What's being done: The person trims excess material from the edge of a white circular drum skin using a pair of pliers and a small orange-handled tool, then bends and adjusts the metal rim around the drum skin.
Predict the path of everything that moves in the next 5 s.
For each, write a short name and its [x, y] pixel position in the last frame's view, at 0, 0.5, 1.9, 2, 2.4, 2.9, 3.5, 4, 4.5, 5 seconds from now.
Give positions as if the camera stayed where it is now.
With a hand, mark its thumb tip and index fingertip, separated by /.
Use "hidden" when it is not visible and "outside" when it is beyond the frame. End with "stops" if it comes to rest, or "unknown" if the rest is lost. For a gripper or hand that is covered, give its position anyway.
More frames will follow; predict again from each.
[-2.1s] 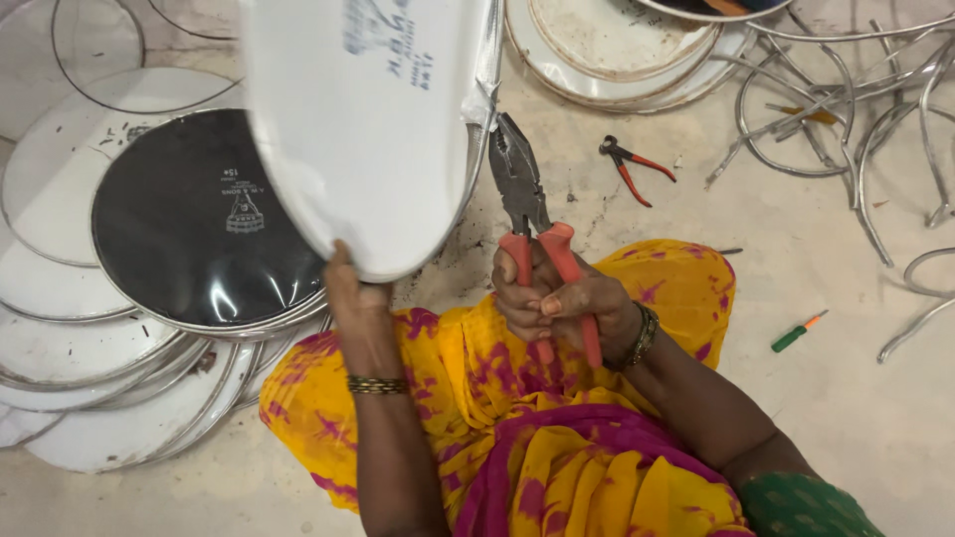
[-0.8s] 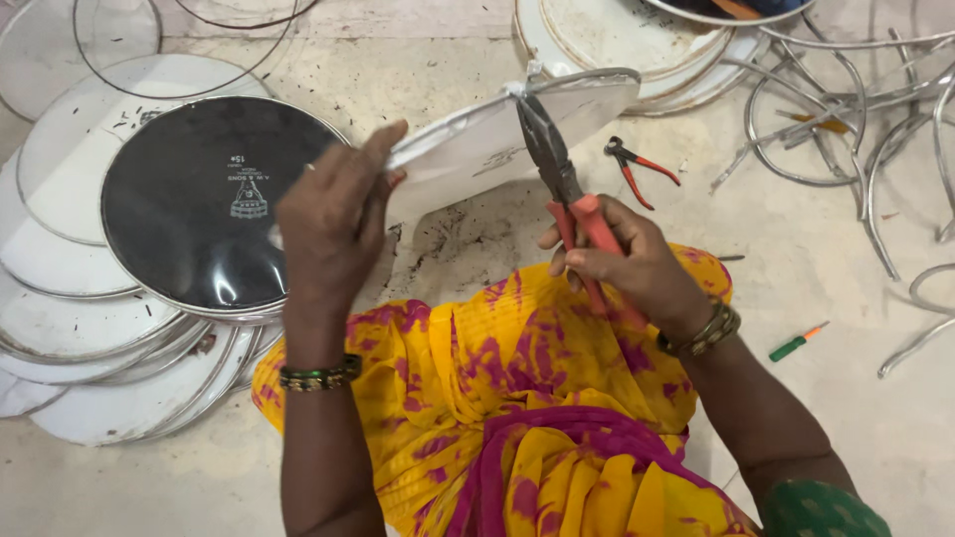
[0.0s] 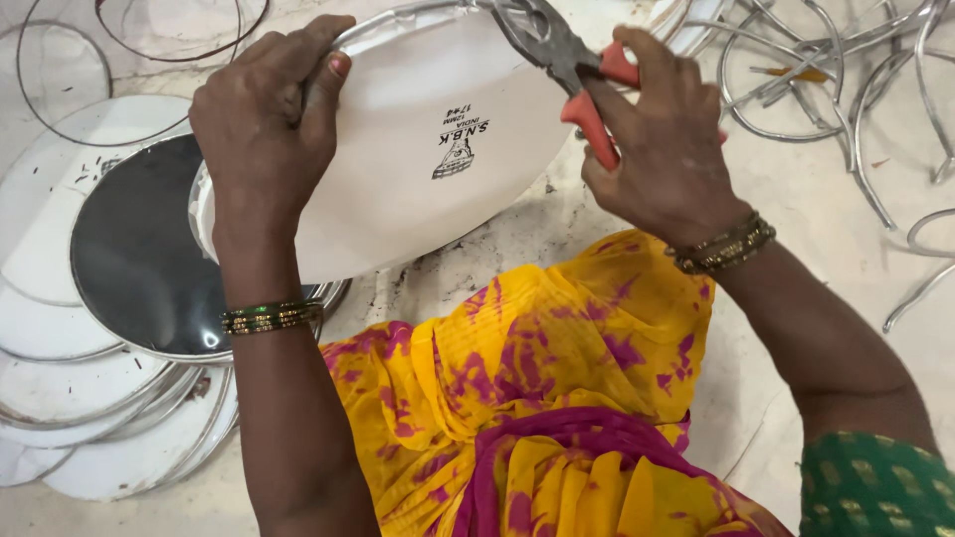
white drum skin with metal rim: [418, 142] [414, 129] [417, 139] [423, 139] [442, 134] [414, 146] [368, 178] [342, 203] [347, 197] [351, 182]
large red-handled pliers: [589, 82] [582, 29] [538, 46] [534, 42] [531, 60] [509, 113] [500, 215] [521, 133] [514, 92] [503, 38]
left hand: [337, 59]/[340, 29] [342, 39]/[342, 8] [364, 12]/outside [363, 15]/outside [400, 9]/[376, 9] [342, 53]/[332, 24] [208, 152]/[210, 135] [212, 168]/[205, 150] [222, 158]/[218, 132] [261, 115]/[252, 92]
right hand: [595, 154]/[584, 87] [600, 73]/[597, 36] [542, 106]/[551, 92] [540, 99]/[546, 87] [513, 103]/[515, 123] [504, 177]/[499, 149] [521, 280]/[493, 241] [545, 188]/[529, 141] [553, 129]/[549, 98] [548, 67]/[559, 35]

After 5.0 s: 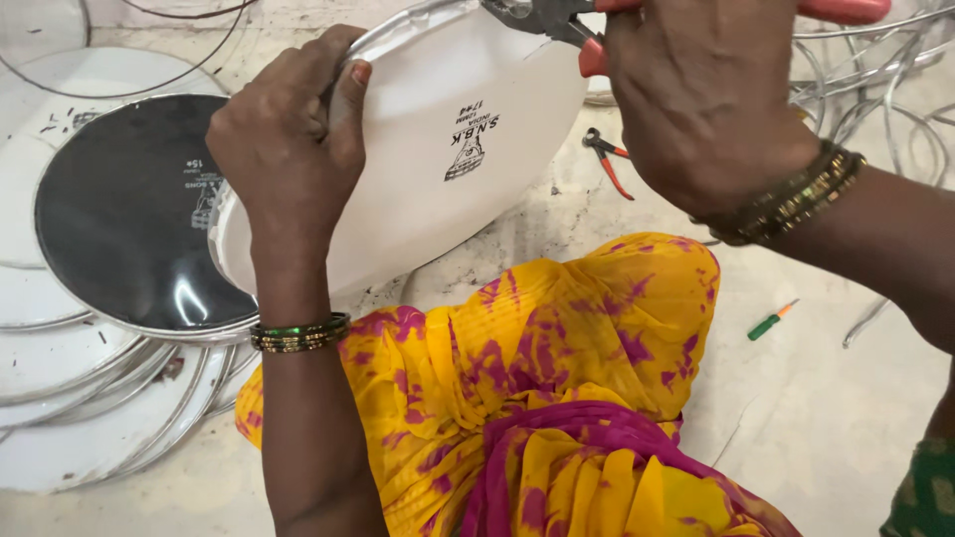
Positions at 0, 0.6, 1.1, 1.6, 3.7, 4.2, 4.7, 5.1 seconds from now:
white drum skin with metal rim: [425, 146] [500, 139] [504, 130] [486, 139] [441, 154] [443, 141] [423, 157] [417, 147]
large red-handled pliers: [597, 27] [607, 18] hidden hidden hidden hidden [533, 18] [528, 14]
left hand: [352, 65]/[350, 41] [475, 25]/outside [485, 27]/outside [455, 34]/outside [349, 101]/[338, 64] [386, 58]/[372, 23] [325, 92]/[306, 58] [339, 79]/[316, 52]
right hand: [636, 59]/[652, 31] [647, 45]/[649, 39] [660, 45]/[665, 46] [645, 35]/[650, 41] unknown

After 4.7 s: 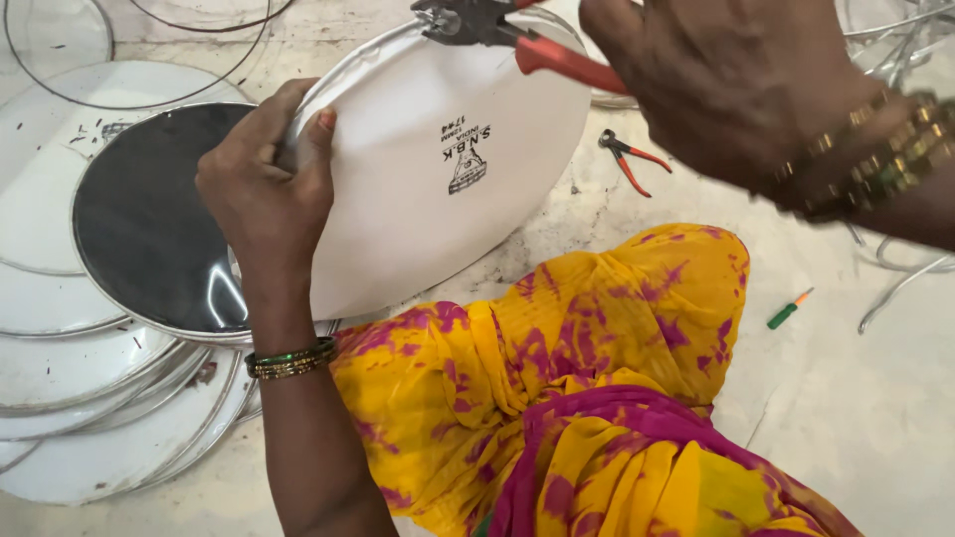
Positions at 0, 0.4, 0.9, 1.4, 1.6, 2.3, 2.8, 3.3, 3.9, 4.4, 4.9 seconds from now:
white drum skin with metal rim: [425, 167] [419, 158] [407, 182] [429, 254] [417, 239] [374, 229] [419, 297] [371, 238] [365, 227] [388, 247] [384, 273]
large red-handled pliers: [530, 30] [526, 26] [501, 49] [600, 114] [583, 105] [469, 93] [547, 157] [445, 117] [443, 84] [498, 109] [556, 145]
left hand: [329, 109]/[310, 76] [343, 95]/[320, 70] [304, 175]/[274, 170] [329, 243]/[302, 231] [316, 228]/[291, 218] [256, 255]/[230, 250] [301, 319]/[273, 308] [238, 252]/[221, 249] [238, 234]/[220, 236] [262, 271]/[232, 266] [233, 323]/[212, 324]
right hand: [631, 39]/[617, 13] [557, 51]/outside [548, 103]/[516, 25] [799, 102]/[640, 25] [739, 108]/[607, 10] [622, 80]/[491, 17] [716, 113]/[557, 90] [561, 125]/[479, 35] [549, 109]/[476, 23] [624, 144]/[513, 47] [560, 204]/[522, 129]

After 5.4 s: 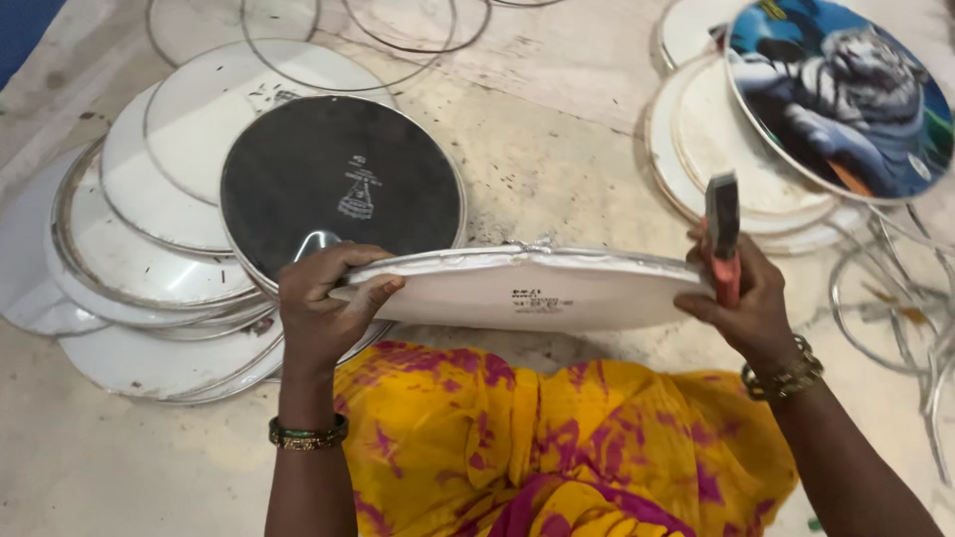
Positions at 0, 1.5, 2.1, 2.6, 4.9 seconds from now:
white drum skin with metal rim: [522, 291] [476, 235] [435, 216] [418, 207] hidden
large red-handled pliers: [725, 254] [612, 369] [655, 362] [621, 432] [757, 322]
left hand: [407, 277]/[388, 258] [445, 231]/[428, 207] [438, 285]/[433, 281] [438, 291]/[434, 295] unknown
right hand: [675, 306]/[699, 231] [589, 382]/[594, 335] [651, 425]/[647, 383] [669, 500]/[640, 485] [740, 324]/[776, 296]

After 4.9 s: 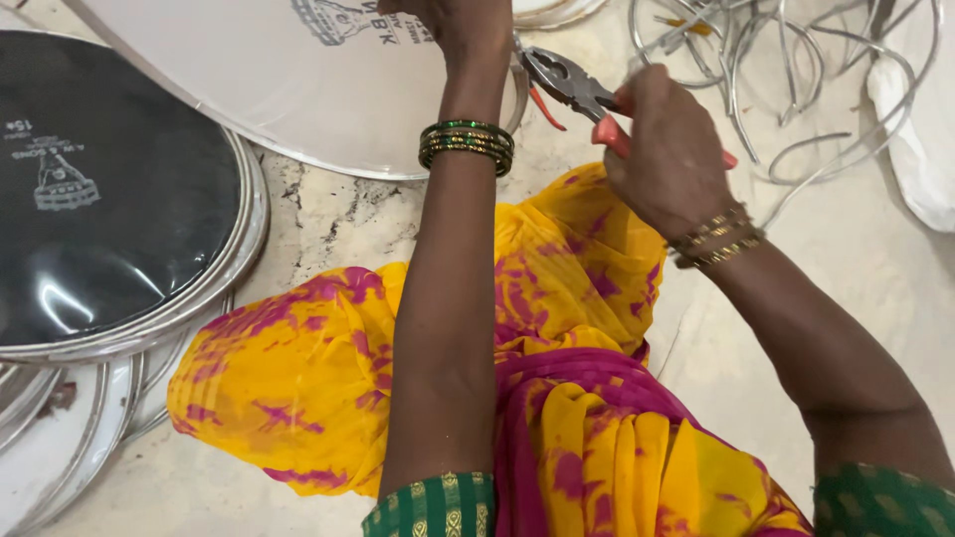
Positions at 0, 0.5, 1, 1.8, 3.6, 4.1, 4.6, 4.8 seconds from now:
white drum skin with metal rim: hidden [278, 48] [206, 59] [199, 140] [284, 43] [303, 64] [282, 65] [240, 32]
large red-handled pliers: [609, 112] [553, 156] [504, 208] [446, 252] [508, 150] stops
small green and orange screwdriver: [696, 234] [696, 234] [696, 234] [696, 234] [668, 236] [707, 134] [626, 170] [471, 272]
right hand: [594, 126]/[617, 75] [545, 199]/[550, 172] [489, 253]/[480, 229] [446, 272]/[445, 252] [655, 245]/[661, 244] [691, 149]/[679, 130] [542, 160]/[527, 150] [418, 225]/[401, 206]

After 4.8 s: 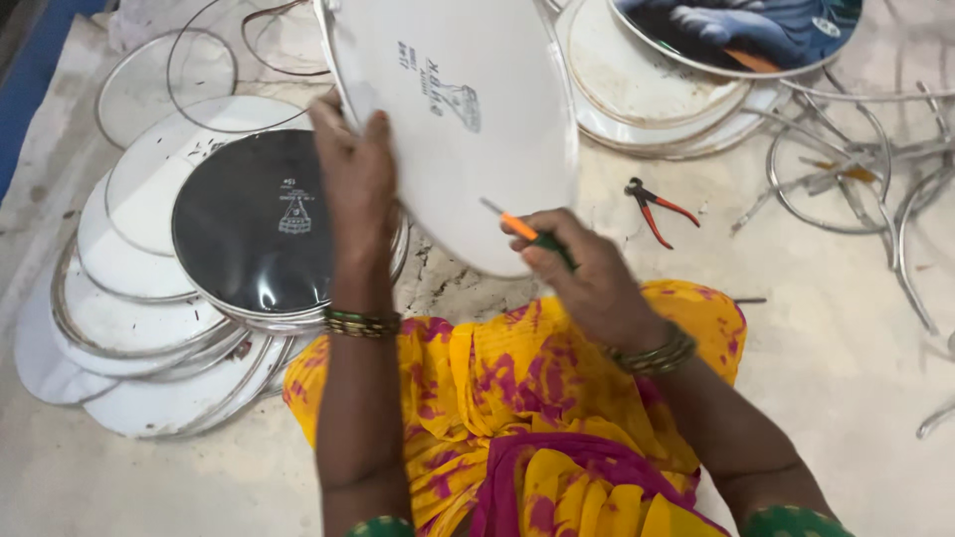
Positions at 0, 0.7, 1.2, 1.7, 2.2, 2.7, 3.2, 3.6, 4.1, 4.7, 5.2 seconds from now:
white drum skin with metal rim: [455, 107] [477, 188] [452, 241] [465, 253] [453, 249] [446, 245] [430, 208] [435, 217] [451, 237] [422, 294] [426, 314]
small green and orange screwdriver: [530, 234] [690, 238] [787, 195] [543, 232] [489, 228] [469, 222] [442, 138] [458, 144] [508, 169] [471, 285] [480, 322]
left hand: [375, 114]/[354, 98] [296, 163]/[257, 136] [407, 206]/[378, 188] [431, 257]/[391, 220] [422, 243]/[398, 221] [418, 229]/[398, 215] [393, 165]/[385, 136] [398, 167]/[389, 139] [419, 209]/[399, 184] [389, 309]/[371, 297] [403, 351]/[382, 335]
right hand: [530, 250]/[522, 236] [641, 246]/[670, 238] [719, 198]/[724, 171] [569, 248]/[547, 206] [520, 257]/[497, 214] [508, 241]/[475, 198] [468, 164]/[440, 129] [486, 170]/[455, 134] [539, 181]/[505, 151] [514, 292]/[477, 268] [520, 328]/[483, 309]

